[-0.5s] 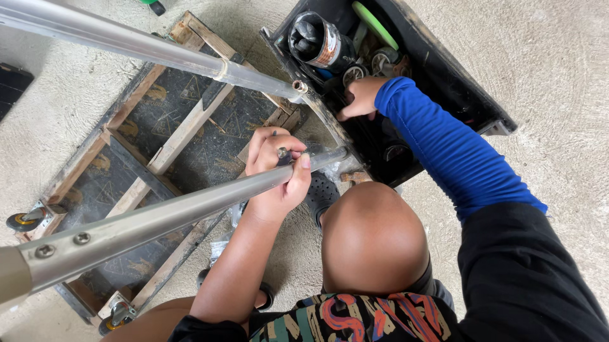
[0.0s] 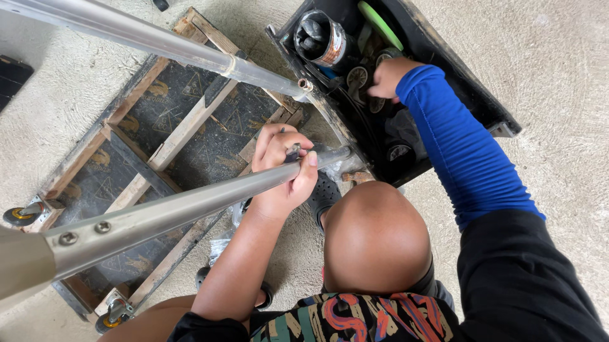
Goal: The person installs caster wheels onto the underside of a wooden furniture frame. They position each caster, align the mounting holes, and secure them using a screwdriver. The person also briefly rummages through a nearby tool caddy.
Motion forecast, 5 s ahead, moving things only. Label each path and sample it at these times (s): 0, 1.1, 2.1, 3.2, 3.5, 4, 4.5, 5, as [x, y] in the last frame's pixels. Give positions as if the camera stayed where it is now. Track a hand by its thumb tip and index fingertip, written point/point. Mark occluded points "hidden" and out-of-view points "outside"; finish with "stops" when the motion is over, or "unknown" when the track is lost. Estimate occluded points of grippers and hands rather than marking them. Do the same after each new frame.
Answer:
long screwdriver with dark handle: [293, 152] [299, 153] [300, 158] [300, 169] [299, 177] [312, 175] [345, 125] [349, 126]
tubular metal trolley handle: [209, 199] [212, 199] [218, 199] [229, 212] [233, 215] [247, 215] [261, 216] [284, 217]
white plastic bag: hidden [366, 42] [363, 28] stops
dark bottle with white label: hidden hidden [382, 130] [356, 2] [348, 6] [348, 13] stops
left hand: [313, 151]/[306, 141] [316, 152]/[308, 141] [316, 151]/[309, 143] [320, 151]/[313, 146] [320, 156]/[313, 149] [327, 153]/[321, 145] [334, 157]/[323, 146] [337, 166]/[326, 152]
right hand: [373, 97]/[384, 92] [376, 58]/[377, 44] [393, 128]/[377, 121] [374, 32]/outside [367, 46]/[366, 32] [424, 98]/[415, 93] [433, 95]/[421, 89] [421, 104]/[427, 106]

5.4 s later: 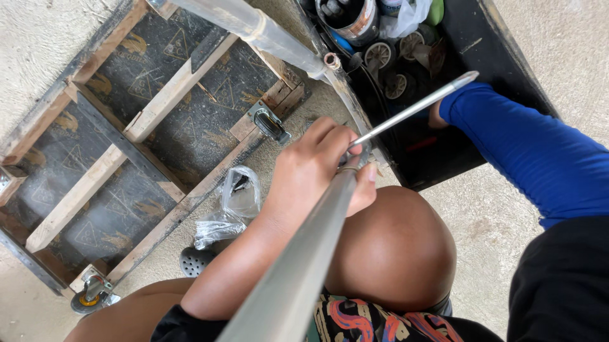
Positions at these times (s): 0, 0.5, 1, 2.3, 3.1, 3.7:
long screwdriver with dark handle: [385, 124] [384, 125] hidden [212, 140] [260, 84] [287, 102]
tubular metal trolley handle: [319, 228] [306, 226] hidden [459, 34] stops
left hand: [365, 169]/[348, 153] [365, 167]/[349, 152] [421, 140]/[396, 122] [218, 136]/[230, 136] [250, 88]/[270, 76] [261, 102]/[259, 93]
right hand: [427, 122]/[432, 110] [411, 106]/[417, 109] [398, 157]/[408, 151] [469, 106]/[503, 66] [280, 97]/[265, 74] [307, 113]/[288, 94]

